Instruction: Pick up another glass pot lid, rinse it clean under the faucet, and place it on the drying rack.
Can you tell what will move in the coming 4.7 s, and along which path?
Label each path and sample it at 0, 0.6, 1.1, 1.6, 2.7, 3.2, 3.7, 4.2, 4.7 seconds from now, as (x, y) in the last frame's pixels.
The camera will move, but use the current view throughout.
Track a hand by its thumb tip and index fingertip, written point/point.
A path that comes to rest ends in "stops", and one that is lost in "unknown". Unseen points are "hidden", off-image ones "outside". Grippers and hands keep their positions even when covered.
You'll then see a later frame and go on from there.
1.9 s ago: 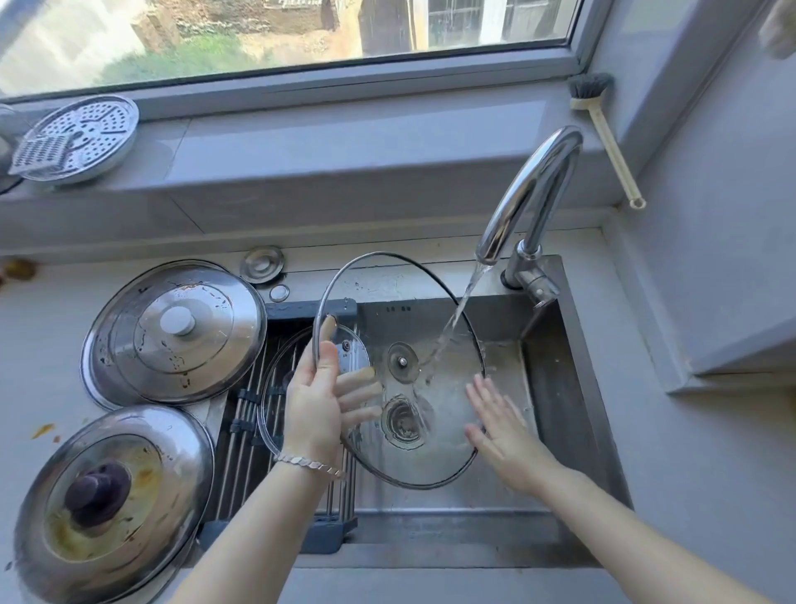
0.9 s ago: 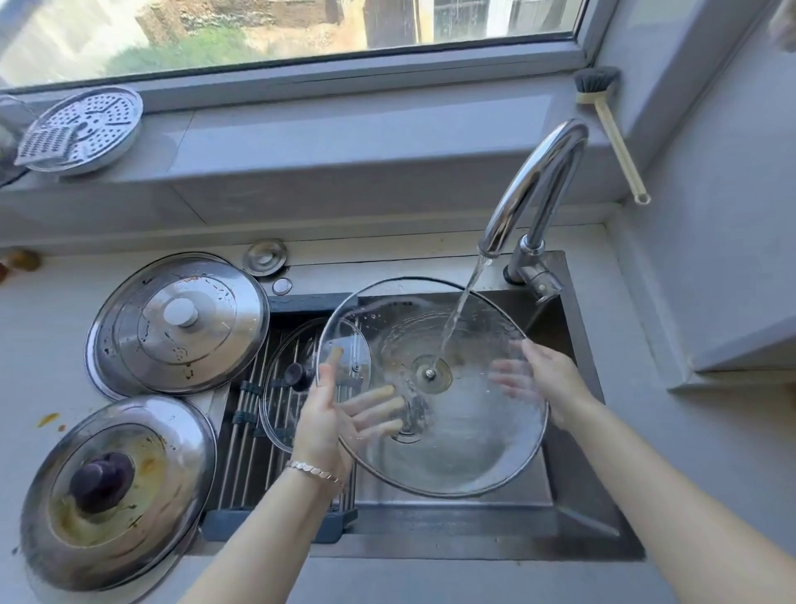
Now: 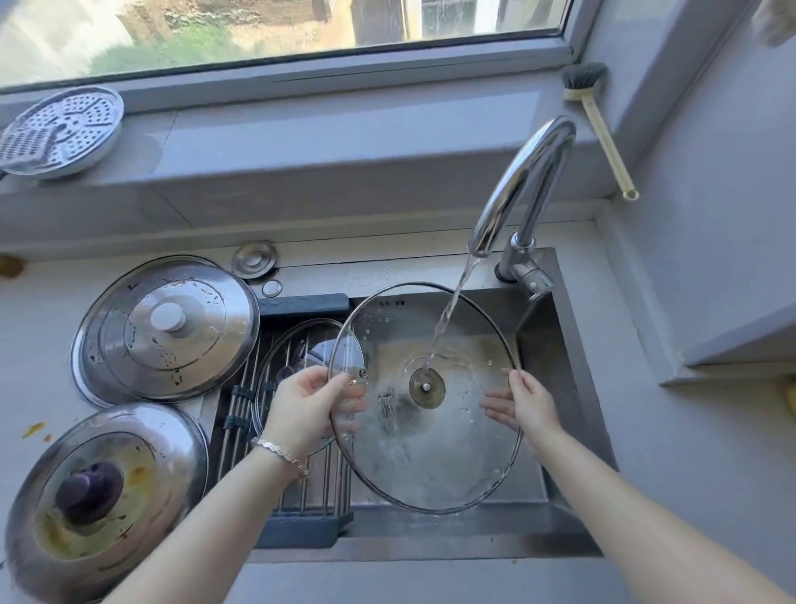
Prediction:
large clear glass lid with small metal knob: (425, 395) (440, 393) (450, 406) (391, 393) (459, 385) (425, 370) (388, 380) (395, 398) (416, 421)
left hand: (349, 377)/(355, 384) (427, 372)/(417, 389) (440, 381)/(448, 395) (338, 339)/(362, 358) (343, 388)/(387, 402) (327, 357)/(348, 375) (349, 328)/(362, 351) (364, 336)/(373, 359) (391, 339)/(399, 374)
right hand: (511, 373)/(497, 374) (471, 416)/(452, 401) (455, 357)/(433, 338) (424, 365)/(442, 397) (543, 319)/(543, 353) (512, 359)/(501, 374) (521, 310)/(515, 299) (442, 364)/(446, 348) (440, 352)/(465, 411)

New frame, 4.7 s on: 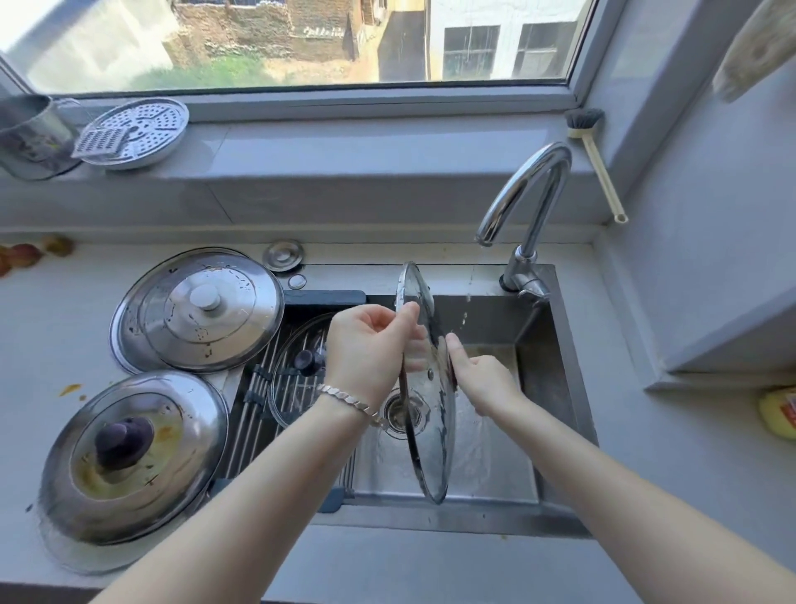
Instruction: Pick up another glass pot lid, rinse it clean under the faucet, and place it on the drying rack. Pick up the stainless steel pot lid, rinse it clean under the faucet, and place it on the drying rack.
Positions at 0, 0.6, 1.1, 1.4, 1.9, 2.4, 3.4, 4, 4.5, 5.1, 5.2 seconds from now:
large clear glass lid with small metal knob: (427, 380) (440, 375) (412, 396) (368, 392) (321, 389) stops
domed stainless steel lid with purple knob: (134, 456) (134, 456) (134, 456) (134, 456) (134, 456) (134, 456) (138, 456) (344, 404) (468, 375) (432, 341) (434, 341)
left hand: (414, 303)/(419, 331) (372, 327)/(394, 352) (303, 392)/(316, 397) (292, 401)/(301, 408) (274, 440)/(280, 450) (267, 438)/(265, 454) (133, 438)/(131, 421) (345, 388)/(340, 370) (397, 322)/(421, 347) (407, 302)/(408, 313) (409, 299)/(409, 309)
right hand: (449, 332)/(468, 382) (463, 335)/(486, 375) (434, 350)/(448, 400) (355, 358)/(384, 379) (304, 386)/(305, 384) (309, 387)/(310, 391) (324, 406)/(332, 414) (428, 336)/(402, 368) (557, 323)/(520, 344) (515, 284)/(518, 302) (520, 292)/(521, 304)

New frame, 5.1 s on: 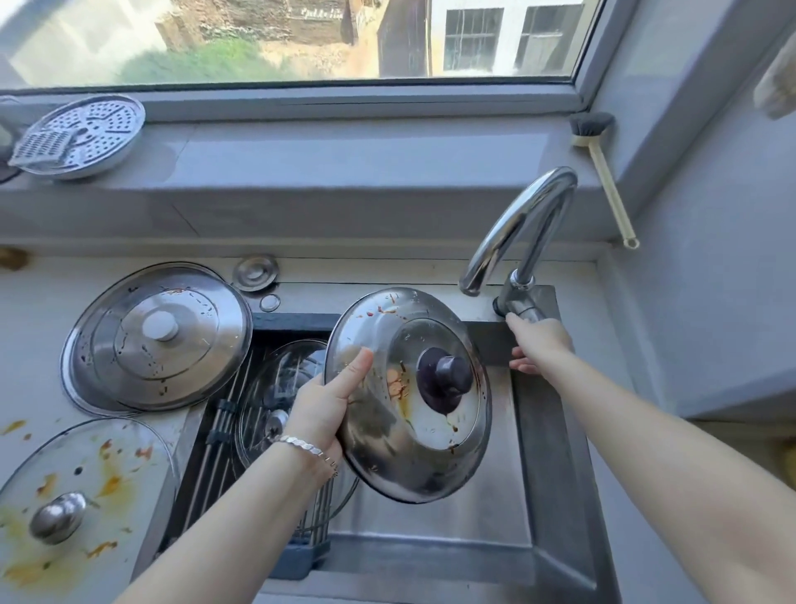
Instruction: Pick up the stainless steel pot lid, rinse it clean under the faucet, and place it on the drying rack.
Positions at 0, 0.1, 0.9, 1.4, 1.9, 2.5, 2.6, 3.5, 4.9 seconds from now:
domed stainless steel lid with purple knob: (409, 394) (412, 393) (427, 402) (436, 427) (428, 428) (427, 407) (421, 403) (408, 391) (397, 376)
left hand: (377, 356)/(381, 362) (379, 352)/(382, 358) (402, 355)/(395, 361) (431, 395)/(423, 395) (428, 405)/(422, 401) (415, 374)/(411, 376) (410, 362)/(410, 369) (355, 340)/(369, 356) (340, 345)/(355, 367)
right hand: (509, 317)/(513, 336) (515, 325)/(516, 338) (512, 314)/(528, 320) (389, 345)/(376, 319) (418, 315)/(431, 303) (458, 315)/(472, 333) (423, 318)/(445, 316) (360, 370)/(358, 326) (422, 408)/(452, 370)

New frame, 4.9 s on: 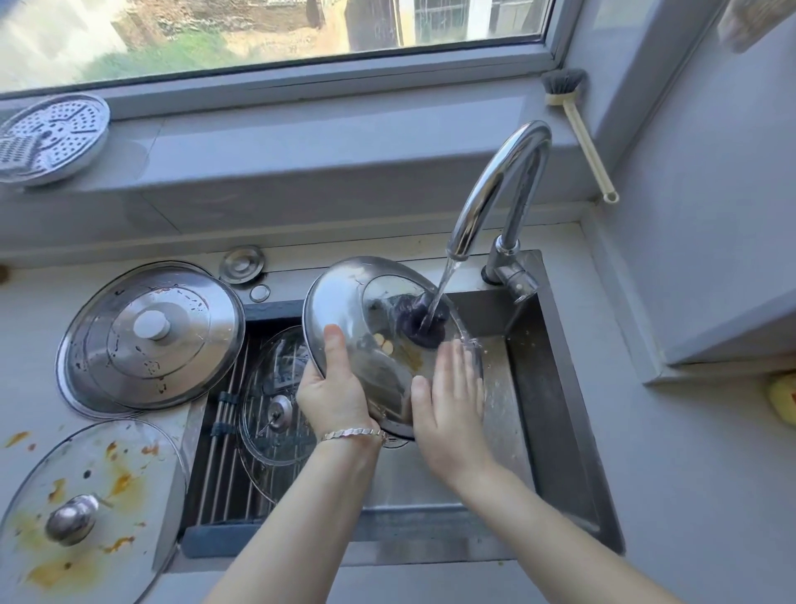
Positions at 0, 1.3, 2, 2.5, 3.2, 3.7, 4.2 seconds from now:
domed stainless steel lid with purple knob: (391, 347) (510, 383) (497, 390) (432, 393) (442, 373) (443, 387) (458, 376)
left hand: (331, 321)/(347, 340) (539, 418)/(520, 446) (390, 372)/(430, 389) (318, 361)/(353, 383) (329, 351)/(363, 389) (327, 349)/(350, 397) (342, 339)/(374, 379)
right hand: (417, 374)/(444, 337) (542, 368)/(532, 377) (598, 399)/(561, 380) (436, 384)/(469, 325) (362, 431)/(361, 362) (415, 332)/(440, 289) (354, 375)/(356, 320)

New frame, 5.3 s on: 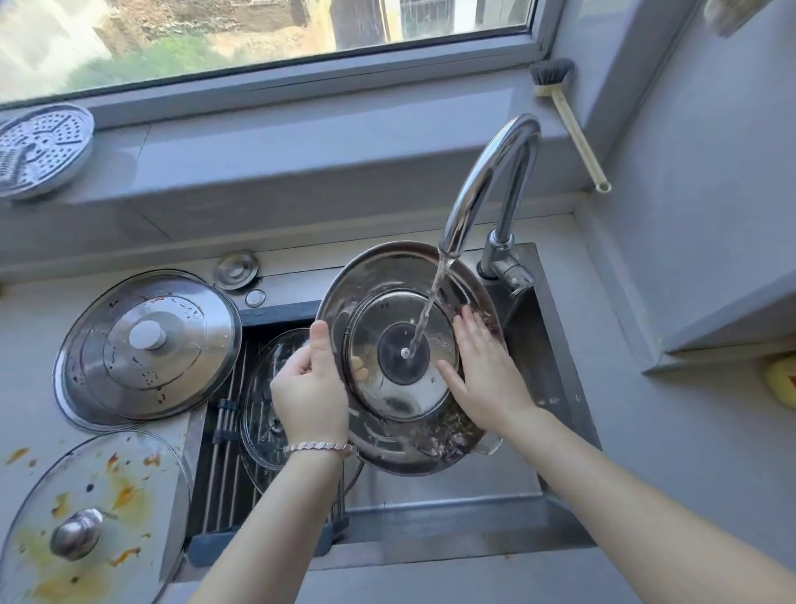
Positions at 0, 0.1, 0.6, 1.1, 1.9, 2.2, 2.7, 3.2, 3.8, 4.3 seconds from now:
domed stainless steel lid with purple knob: (412, 357) (407, 361) (369, 379) (426, 357) (446, 407) (478, 396) (453, 421) (452, 418) (359, 361) (389, 435)
left hand: (319, 320)/(323, 386) (342, 312)/(352, 373) (330, 305)/(320, 361) (308, 329)/(346, 367) (369, 360)/(373, 386) (383, 402)/(422, 432) (437, 464)/(406, 382) (425, 402)/(417, 442) (298, 344)/(314, 380) (337, 383)/(322, 442)
right hand: (436, 356)/(455, 309) (441, 380)/(452, 341) (417, 375)/(427, 350) (328, 383)/(317, 324) (504, 393)/(497, 416) (551, 322)/(539, 341) (519, 396)/(518, 414) (536, 307)/(522, 338) (505, 312)/(501, 307) (482, 303)/(486, 290)

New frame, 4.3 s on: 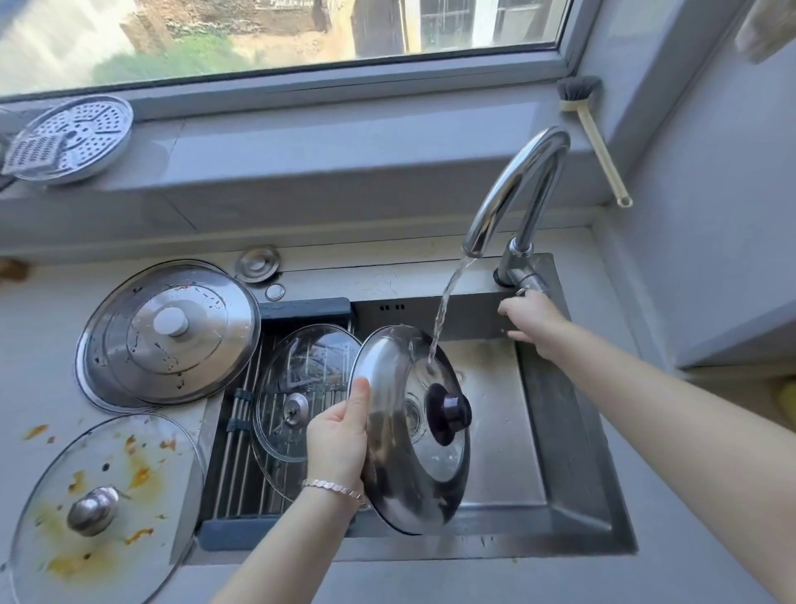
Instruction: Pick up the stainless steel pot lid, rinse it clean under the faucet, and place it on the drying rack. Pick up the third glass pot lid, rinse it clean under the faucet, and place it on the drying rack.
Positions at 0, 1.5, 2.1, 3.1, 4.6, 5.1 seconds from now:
domed stainless steel lid with purple knob: (409, 428) (472, 458) (333, 379) (306, 382) stops
stained glass lid with large steel knob: (107, 513) (107, 513) (107, 513) (104, 522) (455, 385) (416, 371)
left hand: (360, 375)/(345, 431) (334, 446)/(344, 456) (200, 467)/(207, 472) (93, 506)/(100, 486) (347, 342)/(389, 365) (326, 326)/(367, 352)
right hand: (501, 308)/(504, 295) (462, 408)/(480, 422) (267, 369)/(288, 353) (257, 427)/(258, 413) (533, 316)/(516, 346) (517, 289)/(515, 304)

